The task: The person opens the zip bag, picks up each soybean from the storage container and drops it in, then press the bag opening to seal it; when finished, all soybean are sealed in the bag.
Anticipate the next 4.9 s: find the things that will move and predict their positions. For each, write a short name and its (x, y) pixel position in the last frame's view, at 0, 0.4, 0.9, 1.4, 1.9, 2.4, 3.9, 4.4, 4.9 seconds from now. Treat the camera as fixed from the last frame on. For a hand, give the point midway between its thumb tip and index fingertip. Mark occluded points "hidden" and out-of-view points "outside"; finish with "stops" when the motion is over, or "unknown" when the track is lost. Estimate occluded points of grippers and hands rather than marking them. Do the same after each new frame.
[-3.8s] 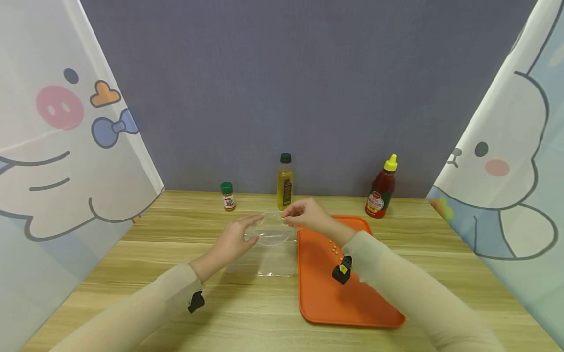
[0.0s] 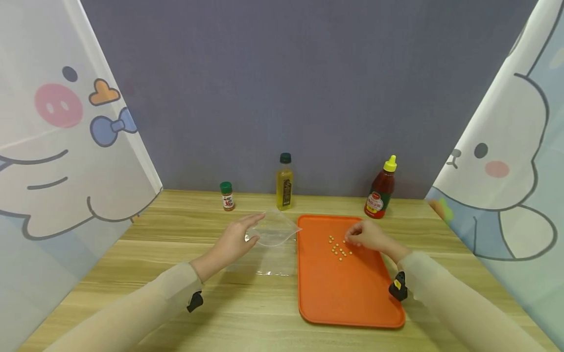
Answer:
small yellow soybean: (345, 241) (339, 230) (318, 219) (290, 217) (277, 216) hidden hidden hidden hidden
right hand: (348, 243) (340, 233) (318, 223) (290, 219) (276, 220) (280, 221) (341, 240) (349, 249) (350, 256)

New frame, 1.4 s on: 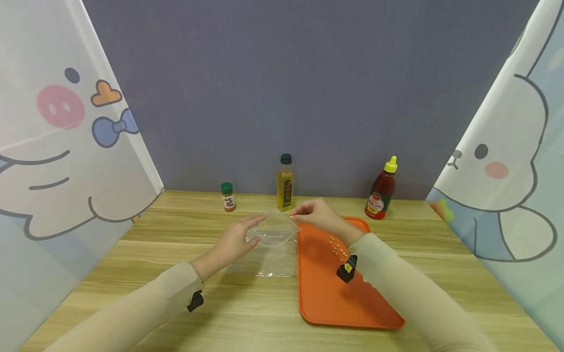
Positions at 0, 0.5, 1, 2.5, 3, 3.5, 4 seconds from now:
small yellow soybean: (291, 217) (277, 217) hidden hidden hidden hidden hidden
right hand: (290, 219) (276, 221) (280, 222) (342, 241) (349, 250) (350, 257) (353, 261)

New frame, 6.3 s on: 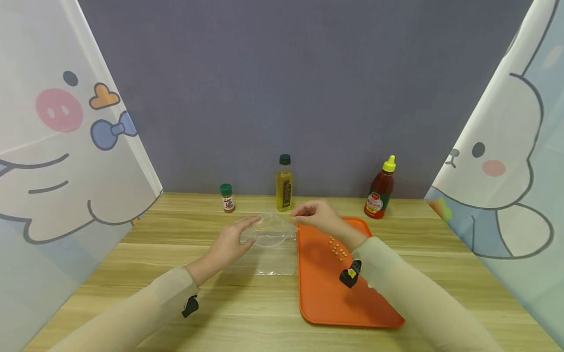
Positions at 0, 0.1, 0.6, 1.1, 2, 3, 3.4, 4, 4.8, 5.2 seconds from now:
small yellow soybean: (293, 217) (288, 216) (273, 217) (274, 216) hidden hidden hidden hidden hidden hidden
small yellow soybean: hidden hidden hidden hidden (346, 245) (346, 245) (345, 243) (345, 244) (336, 226) (317, 220)
right hand: (291, 220) (287, 220) (272, 220) (273, 220) (314, 223) (347, 247) (347, 247) (347, 247) (336, 230) (316, 224)

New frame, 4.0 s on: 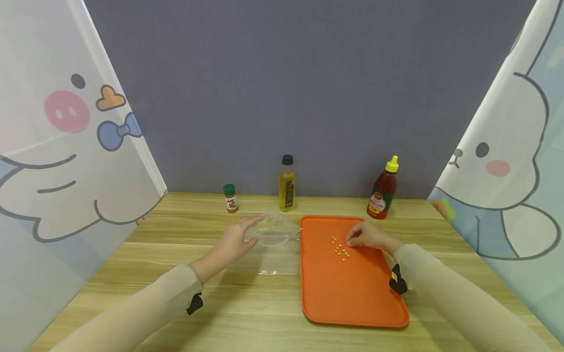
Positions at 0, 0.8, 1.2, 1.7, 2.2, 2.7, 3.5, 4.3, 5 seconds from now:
small yellow soybean: (347, 243) (338, 226) (319, 220) (289, 216) (275, 218) (278, 219) hidden hidden hidden
right hand: (349, 247) (338, 230) (318, 223) (287, 219) (273, 222) (277, 224) (309, 224) (339, 246) (351, 261)

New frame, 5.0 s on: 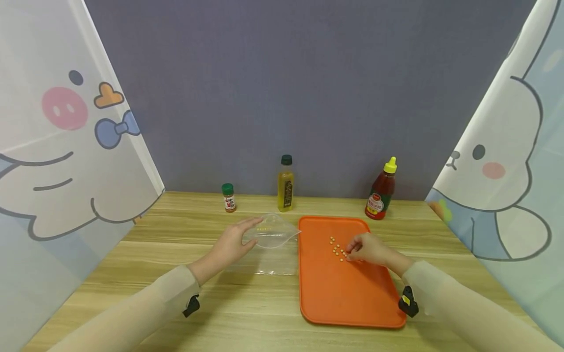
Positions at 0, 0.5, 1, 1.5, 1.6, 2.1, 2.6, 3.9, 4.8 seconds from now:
small yellow soybean: (346, 256) (346, 256) (346, 256) (346, 255) (347, 253) (345, 234) (330, 226) (279, 222) hidden
right hand: (349, 261) (348, 262) (348, 262) (348, 261) (350, 260) (345, 238) (330, 228) (277, 226) (312, 225)

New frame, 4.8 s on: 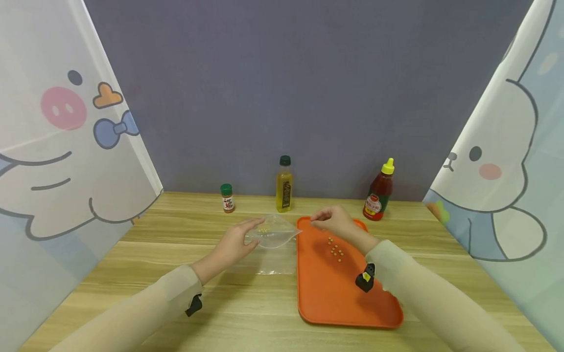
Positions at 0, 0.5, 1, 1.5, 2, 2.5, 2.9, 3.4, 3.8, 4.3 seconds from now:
small yellow soybean: (336, 246) (336, 246) (336, 246) (335, 245) (333, 238) (321, 228) (305, 225) (281, 225) (275, 227) hidden
right hand: (310, 226) (328, 235) (335, 248) (337, 249) (335, 239) (322, 230) (304, 229) (279, 228) stops

